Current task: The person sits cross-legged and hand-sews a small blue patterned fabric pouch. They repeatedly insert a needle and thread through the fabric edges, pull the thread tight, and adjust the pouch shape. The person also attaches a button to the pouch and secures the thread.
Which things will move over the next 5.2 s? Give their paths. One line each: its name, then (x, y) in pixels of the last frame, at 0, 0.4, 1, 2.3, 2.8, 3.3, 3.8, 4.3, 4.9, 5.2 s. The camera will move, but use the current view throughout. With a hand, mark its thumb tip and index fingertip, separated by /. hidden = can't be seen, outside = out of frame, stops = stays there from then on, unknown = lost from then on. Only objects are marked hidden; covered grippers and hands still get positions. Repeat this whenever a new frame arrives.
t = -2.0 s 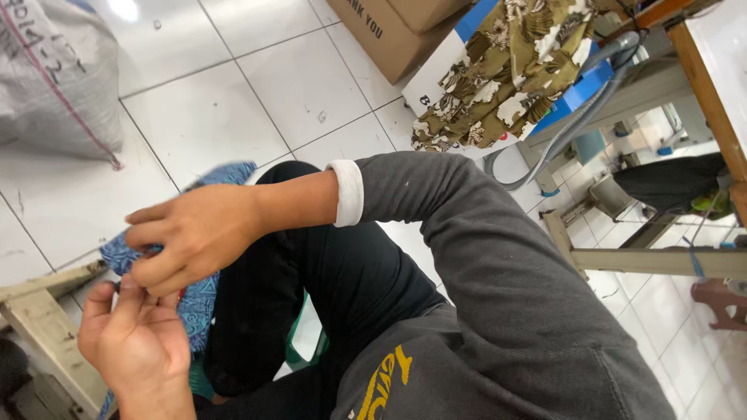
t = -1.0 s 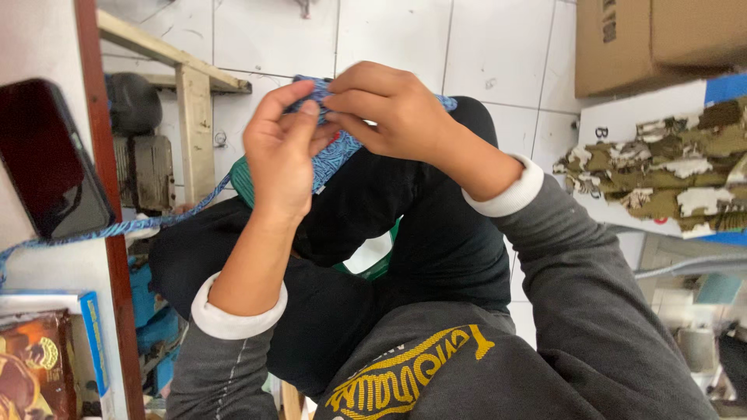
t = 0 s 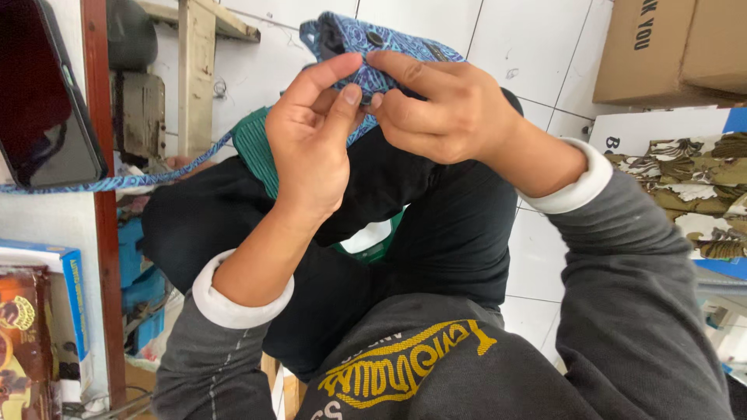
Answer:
blue patterned fabric pouch with button: (379, 58) (368, 50) (364, 45) (349, 86) (341, 84) (347, 66) (339, 51) (324, 64) (357, 94) (408, 135)
left hand: (354, 89)/(355, 59) (350, 101)/(340, 62) (327, 82)/(322, 54) (366, 120)/(350, 104) (349, 93)/(344, 97) (341, 83)/(328, 83) (350, 88)/(329, 83) (346, 104)/(327, 100) (349, 91)/(340, 60) (387, 163)/(379, 118)
right hand: (375, 90)/(397, 109) (372, 83)/(384, 99) (344, 89)/(355, 89) (372, 110)/(381, 96) (373, 98)/(362, 86) (358, 68)/(362, 74) (359, 91)/(366, 81) (362, 83)/(361, 74) (387, 115)/(391, 85) (438, 131)/(435, 102)

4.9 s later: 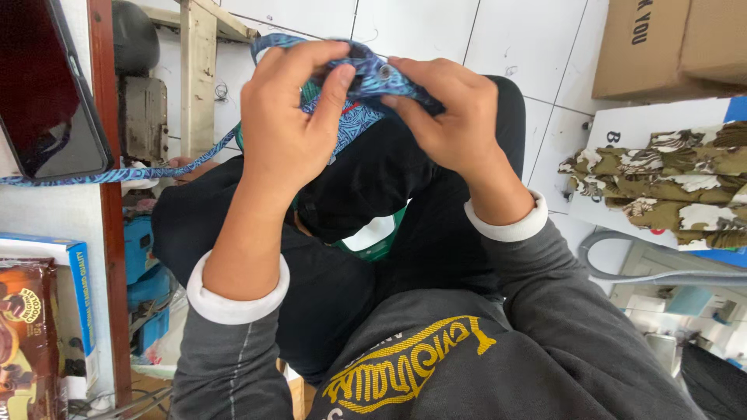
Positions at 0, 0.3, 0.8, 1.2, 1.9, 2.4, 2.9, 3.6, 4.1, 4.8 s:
blue patterned fabric pouch with button: (362, 77) (413, 117) (401, 42) (396, 40) (438, 113) (454, 176) (454, 152) (450, 146) (412, 246) (400, 250)
left hand: (355, 72)/(345, 40) (393, 145)/(385, 98) (373, 82)/(382, 72) (393, 128)/(387, 65) (436, 182)/(445, 134) (436, 215)/(432, 103) (445, 198)/(454, 112) (438, 174)/(447, 132) (413, 243)/(399, 229) (401, 239)/(390, 215)
right hand: (391, 101)/(395, 69) (443, 114)/(439, 85) (392, 137)/(417, 91) (382, 107)/(417, 56) (493, 88)/(474, 77) (532, 141)/(508, 146) (554, 123)/(547, 84) (467, 194)/(454, 155) (436, 186)/(442, 168) (426, 240)/(409, 239)

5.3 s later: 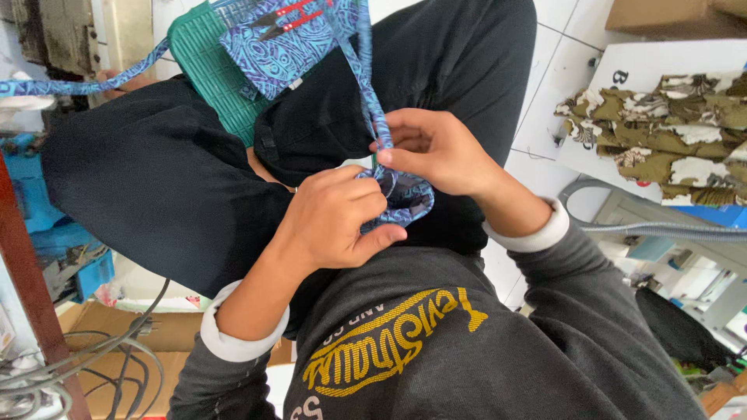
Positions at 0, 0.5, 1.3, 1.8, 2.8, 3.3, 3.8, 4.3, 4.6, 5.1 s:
blue patterned fabric pouch with button: (397, 201) (385, 205) (377, 210) (398, 207) (392, 201) (385, 198) (401, 207) (419, 209) (425, 220) (383, 155)
left hand: (398, 230)/(369, 216) (393, 195)/(385, 180) (369, 174)/(364, 158) (380, 210)/(383, 198) (406, 225)/(384, 183) (412, 225)/(393, 149) (422, 238)/(415, 163) (436, 262)/(426, 199) (432, 263)/(425, 189) (385, 178)/(374, 145)
right hand: (389, 154)/(381, 137) (412, 221)/(406, 206) (397, 229)/(388, 199) (426, 164)/(414, 132) (421, 238)/(413, 202) (394, 235)/(413, 211) (411, 252)/(455, 233) (433, 257)/(450, 237) (442, 259)/(466, 240) (407, 178)/(414, 114)

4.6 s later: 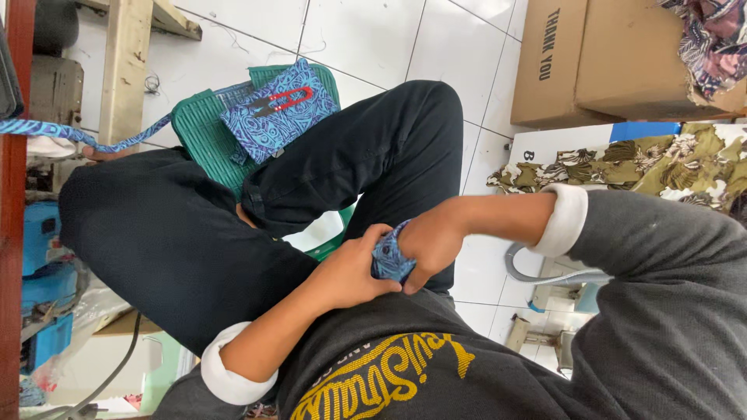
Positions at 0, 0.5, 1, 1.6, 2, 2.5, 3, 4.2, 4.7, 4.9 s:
blue patterned fabric pouch with button: (392, 254) (356, 194) (296, 167) (346, 106) (304, 72) (306, 78) (299, 78) (290, 54) (296, 55) (297, 61)
left hand: (403, 291)/(390, 228) (358, 211)/(348, 186) (286, 151)/(268, 129) (342, 113)/(316, 77) (272, 99)/(272, 55) (297, 93)/(276, 57) (295, 98)/(288, 81) (276, 79)/(269, 68) (277, 84)/(273, 73) (266, 73)/(268, 79)
right hand: (410, 286)/(429, 270) (380, 183)/(381, 143) (306, 98)/(303, 111) outside (321, 59)/(311, 49) (328, 53)/(329, 66) (294, 77)/(308, 74) (290, 73)/(300, 61) (286, 84)/(292, 54) (280, 89)/(285, 62)

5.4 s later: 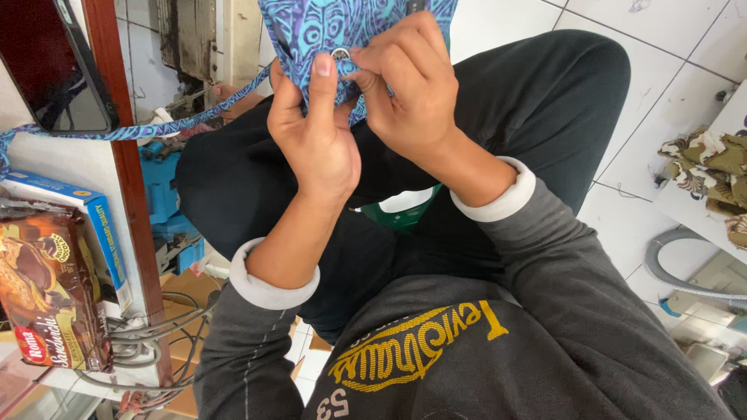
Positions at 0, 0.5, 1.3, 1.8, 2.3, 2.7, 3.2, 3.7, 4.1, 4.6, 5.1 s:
blue patterned fabric pouch with button: (350, 41) (364, 46) (357, 47) (358, 61) (366, 59) (378, 75) (354, 69) (353, 63) (355, 61) (351, 58) (357, 61)
left hand: (322, 69)/(329, 66) (337, 72)/(339, 70) (333, 69)/(346, 72) (344, 84)/(339, 84) (358, 81)/(352, 76) (372, 101)/(363, 84) (345, 89)/(340, 79) (341, 80)/(337, 65) (346, 86)/(343, 71) (321, 74)/(334, 90) (327, 83)/(328, 81)
right hand: (344, 62)/(359, 57) (364, 82)/(366, 73) (362, 64)/(383, 47) (387, 57)/(400, 57) (372, 75)/(377, 49) (369, 79)/(388, 65) (365, 77)/(384, 62) (371, 75)/(385, 64) (367, 82)/(382, 66) (368, 76)/(382, 69) (376, 77)/(393, 78)

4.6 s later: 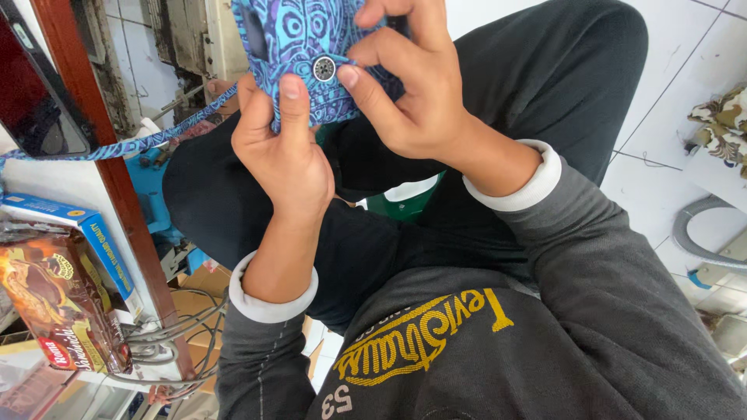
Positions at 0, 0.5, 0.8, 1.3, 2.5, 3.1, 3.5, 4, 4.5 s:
blue patterned fabric pouch with button: (321, 58) (327, 61) (321, 67) (308, 65) (323, 78) (259, 66) (273, 16) outside outside
left hand: (291, 78)/(309, 92) (298, 87)/(301, 84) (280, 87)/(285, 68) (276, 91)/(252, 38) (335, 106)/(285, 61) (177, 118)/(165, 51) (216, 84)/(194, 31) (336, 100)/(315, 56) (375, 109)/(374, 78)
right hand: (340, 77)/(354, 68) (348, 78)/(366, 77) (340, 86)/(357, 79) (340, 147)/outside (335, 109)/(331, 41) (368, 58)/(358, 5) (405, 1)/outside outside outside

